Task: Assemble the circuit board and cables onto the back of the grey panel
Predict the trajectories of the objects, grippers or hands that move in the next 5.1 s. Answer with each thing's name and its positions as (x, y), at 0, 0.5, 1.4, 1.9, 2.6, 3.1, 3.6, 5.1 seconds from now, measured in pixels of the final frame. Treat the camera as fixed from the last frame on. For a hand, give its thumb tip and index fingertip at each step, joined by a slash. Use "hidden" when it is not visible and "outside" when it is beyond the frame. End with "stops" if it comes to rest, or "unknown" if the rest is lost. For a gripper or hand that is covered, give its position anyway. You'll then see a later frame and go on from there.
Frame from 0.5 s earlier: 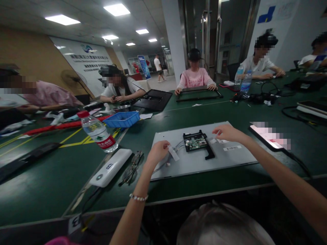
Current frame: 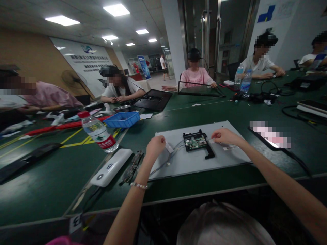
long white tape strip: (169, 148) hidden hidden hidden (165, 142) stops
small white tape piece: hidden hidden hidden (210, 131) (202, 131) (196, 130) (196, 130) hidden
left hand: (163, 142)/(165, 141) (188, 133)/(187, 134) (194, 131)/(192, 128) (191, 152)/(187, 130) stops
right hand: (214, 140)/(212, 140) (214, 139)/(212, 140) (214, 137)/(212, 139) (210, 134)/(208, 132) (196, 131)/(195, 132) (194, 133)/(193, 132) (195, 133)/(192, 129) (196, 132)/(194, 134)

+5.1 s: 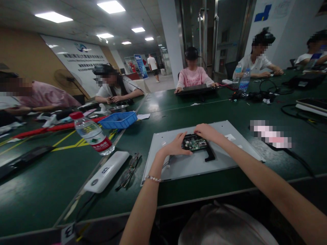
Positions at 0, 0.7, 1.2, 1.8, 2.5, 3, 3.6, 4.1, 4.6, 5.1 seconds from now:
small white tape piece: hidden (205, 131) (205, 129) (194, 132) hidden hidden hidden hidden hidden hidden
left hand: (192, 155)/(187, 132) (192, 155)/(187, 131) (191, 153)/(186, 130) (191, 154)/(186, 130) (190, 154)/(188, 130) (190, 154)/(187, 130) (197, 150)/(196, 131) (198, 149)/(199, 133) (204, 147)/(208, 138) (204, 148)/(209, 139)
right hand: (196, 133)/(194, 134) (207, 132)/(204, 131) (206, 129)/(205, 130) (195, 132)/(193, 132) (189, 134)/(188, 135) (190, 135)/(187, 135) (215, 141)/(214, 138) (214, 139)/(211, 138) (212, 138)/(210, 138) (210, 141)/(209, 140)

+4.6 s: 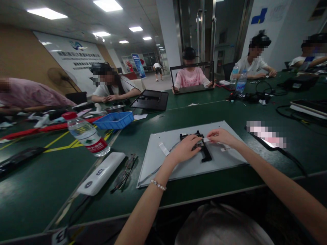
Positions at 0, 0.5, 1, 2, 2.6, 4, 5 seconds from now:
long white tape strip: (164, 148) (164, 148) (164, 148) (164, 148) (164, 148) (167, 151) (171, 156)
left hand: (201, 148)/(205, 139) (201, 149)/(206, 140) (201, 150)/(207, 143) (200, 150)/(206, 143) (200, 150)/(206, 139) (162, 145)/(165, 144) (170, 157)/(172, 154)
right hand: (209, 139)/(207, 139) (207, 142)/(206, 140) (205, 143)/(205, 142) (208, 143)/(205, 142) (206, 142)/(206, 143) (210, 138)/(208, 140) (176, 184)/(171, 165)

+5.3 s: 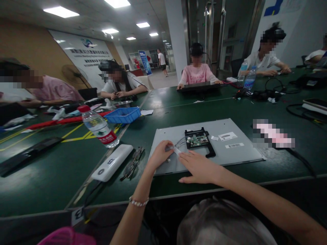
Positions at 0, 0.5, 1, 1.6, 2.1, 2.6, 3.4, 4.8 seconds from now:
small white tape piece: hidden hidden (187, 129) (188, 129) (188, 130) (187, 130) (209, 127) (210, 126)
left hand: (173, 150)/(174, 146) (174, 149)/(174, 146) (174, 148)/(175, 142) (174, 147)/(177, 145) (173, 147)/(177, 145) (173, 147)/(176, 145) (170, 146)/(171, 142) (192, 133)/(189, 123)

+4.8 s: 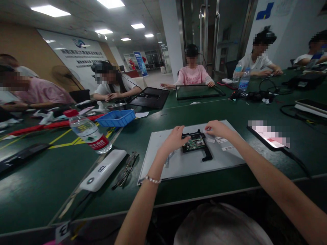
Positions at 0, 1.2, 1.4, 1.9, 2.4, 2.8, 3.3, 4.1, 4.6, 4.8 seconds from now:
small white tape piece: (207, 129) (196, 133) (199, 132) (207, 130) (205, 129) (194, 128) hidden hidden hidden hidden
left hand: (189, 137)/(185, 127) (191, 152)/(186, 129) (191, 152)/(186, 129) (191, 151)/(186, 129) (191, 153)/(186, 127) (191, 153)/(185, 128) (191, 153)/(187, 129) (198, 149)/(197, 132) (202, 149)/(205, 141) (202, 149)/(205, 139)
right hand: (207, 132)/(206, 131) (196, 133)/(194, 133) (196, 132)/(194, 134) (208, 131)/(205, 131) (206, 130)/(205, 131) (194, 129)/(193, 129) (188, 133)/(186, 134) (212, 136)/(210, 134) (213, 141)/(210, 139) (212, 139)/(210, 139)

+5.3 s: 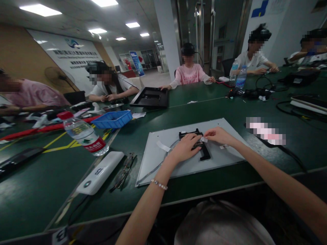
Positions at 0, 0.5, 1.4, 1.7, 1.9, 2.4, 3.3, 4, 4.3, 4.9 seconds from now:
long white tape strip: (163, 146) (163, 146) (163, 146) (163, 146) (164, 147) (165, 147) (170, 154) (173, 158) (173, 157) hidden
left hand: (200, 148)/(204, 137) (201, 149)/(206, 137) (199, 149)/(206, 143) (198, 149)/(203, 137) (187, 138)/(188, 126) (164, 146)/(161, 139) (167, 153)/(170, 148) (172, 156)/(170, 152) (172, 156)/(171, 153) (171, 153)/(173, 146)
right hand: (206, 138)/(204, 139) (206, 138)/(203, 138) (206, 142)/(203, 140) (206, 140)/(203, 140) (207, 138)/(204, 139) (206, 139)/(202, 140) (176, 181)/(172, 163) (172, 192)/(172, 166) (175, 183)/(172, 165) (196, 160)/(189, 154)

